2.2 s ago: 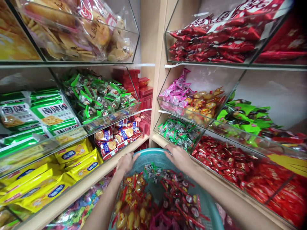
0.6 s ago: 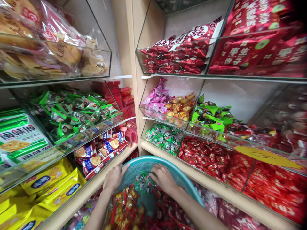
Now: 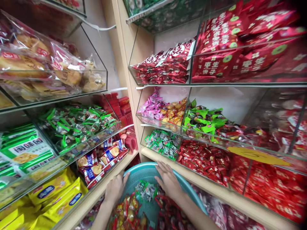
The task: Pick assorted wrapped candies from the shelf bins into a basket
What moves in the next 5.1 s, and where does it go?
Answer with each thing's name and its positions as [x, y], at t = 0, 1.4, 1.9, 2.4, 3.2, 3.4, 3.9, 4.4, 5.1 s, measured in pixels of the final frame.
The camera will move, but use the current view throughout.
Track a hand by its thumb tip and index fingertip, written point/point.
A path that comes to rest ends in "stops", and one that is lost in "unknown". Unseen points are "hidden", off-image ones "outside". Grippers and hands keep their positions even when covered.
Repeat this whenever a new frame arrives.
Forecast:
teal plastic basket: [156, 201] hidden [159, 199] [158, 205] [158, 201] [158, 203] [159, 207] [155, 204] [160, 208]
green and clear wrapped candy: hidden hidden [153, 145] [137, 187] hidden hidden hidden hidden hidden
green and clear wrapped candy: hidden hidden hidden hidden hidden [165, 143] [158, 152] [149, 179] hidden
right hand: [156, 176]/[155, 165] [157, 146]/[154, 144] [154, 145]/[152, 145] [138, 181]/[138, 186] [166, 147]/[167, 149] [167, 146]/[167, 149] [158, 149]/[159, 152] [151, 171]/[151, 174] [170, 146]/[170, 148]

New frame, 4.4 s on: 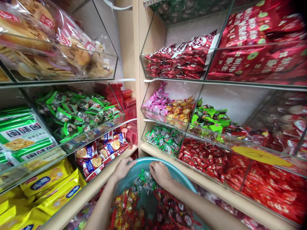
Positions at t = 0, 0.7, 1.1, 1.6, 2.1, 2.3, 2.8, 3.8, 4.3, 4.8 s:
teal plastic basket: [154, 198] [159, 202] [159, 204] [159, 206] [159, 203] [160, 205] [159, 204] [160, 210] stops
green and clear wrapped candy: hidden hidden [170, 142] [153, 171] [145, 203] hidden hidden hidden hidden hidden
green and clear wrapped candy: hidden hidden hidden hidden hidden hidden [161, 144] [149, 195] hidden hidden
right hand: [152, 166]/[151, 170] [173, 143]/[172, 145] [172, 143]/[171, 145] [154, 173]/[157, 173] [151, 203]/[148, 201] [155, 166]/[153, 169] [167, 149]/[163, 146] [151, 200]/[150, 192] [156, 168]/[157, 168] [172, 149]/[171, 152]

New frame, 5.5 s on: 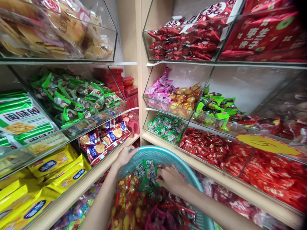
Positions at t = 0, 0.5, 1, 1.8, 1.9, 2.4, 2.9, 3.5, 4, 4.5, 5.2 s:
teal plastic basket: [160, 192] [160, 190] [161, 185] [158, 187] [158, 188] [158, 189] [157, 186] [160, 185] [160, 187] [160, 190] [160, 190]
green and clear wrapped candy: hidden hidden hidden [162, 131] [162, 128] [140, 178] [141, 167] hidden hidden hidden hidden
green and clear wrapped candy: hidden hidden hidden hidden hidden hidden hidden [156, 128] [152, 132] [143, 164] [134, 169]
right hand: [158, 179]/[160, 179] [159, 145]/[160, 146] unknown

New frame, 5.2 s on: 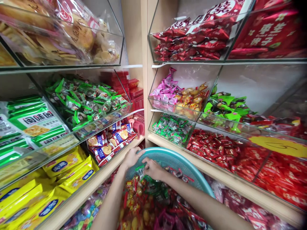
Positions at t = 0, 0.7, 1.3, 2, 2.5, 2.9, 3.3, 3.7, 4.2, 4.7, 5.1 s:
green and clear wrapped candy: hidden [169, 122] [172, 124] [145, 166] hidden hidden hidden hidden hidden hidden hidden
green and clear wrapped candy: hidden hidden hidden hidden hidden hidden [171, 133] [172, 133] [170, 134] [150, 169] [151, 175]
right hand: [145, 172]/[142, 164] [175, 128]/[170, 125] [176, 127]/[173, 128] [148, 165]/[147, 163] [173, 133]/[169, 132] [170, 138]/[171, 138] [172, 136]/[171, 133] [175, 136]/[172, 137] [173, 137]/[171, 136] [153, 171]/[150, 175] [152, 175]/[152, 177]

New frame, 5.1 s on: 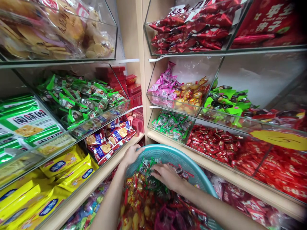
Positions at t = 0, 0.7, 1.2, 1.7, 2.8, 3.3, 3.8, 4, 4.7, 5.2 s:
teal plastic basket: [170, 190] [169, 183] [171, 188] stops
right hand: [152, 172]/[152, 174] [163, 123]/[165, 116] [165, 121]/[165, 116] [156, 157]/[151, 148] [171, 132]/[171, 127] [172, 134]/[172, 133] [171, 134]/[169, 131] [172, 135]/[170, 132] [172, 136]/[169, 132] [164, 135]/[163, 127]

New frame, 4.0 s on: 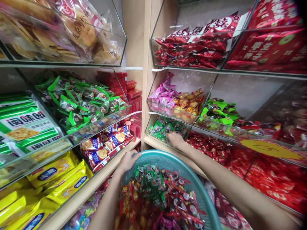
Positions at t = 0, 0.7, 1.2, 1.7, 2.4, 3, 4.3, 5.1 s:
green and clear wrapped candy: [167, 135] [167, 135] [165, 137] [156, 176] hidden hidden hidden hidden
green and clear wrapped candy: hidden hidden hidden hidden [170, 129] [163, 140] hidden hidden
right hand: [169, 141]/[167, 138] [169, 142]/[166, 138] [163, 141]/[162, 133] [158, 185]/[153, 175] [171, 128]/[173, 127] [168, 140]/[167, 142] [163, 129]/[165, 126] [170, 123]/[167, 124]

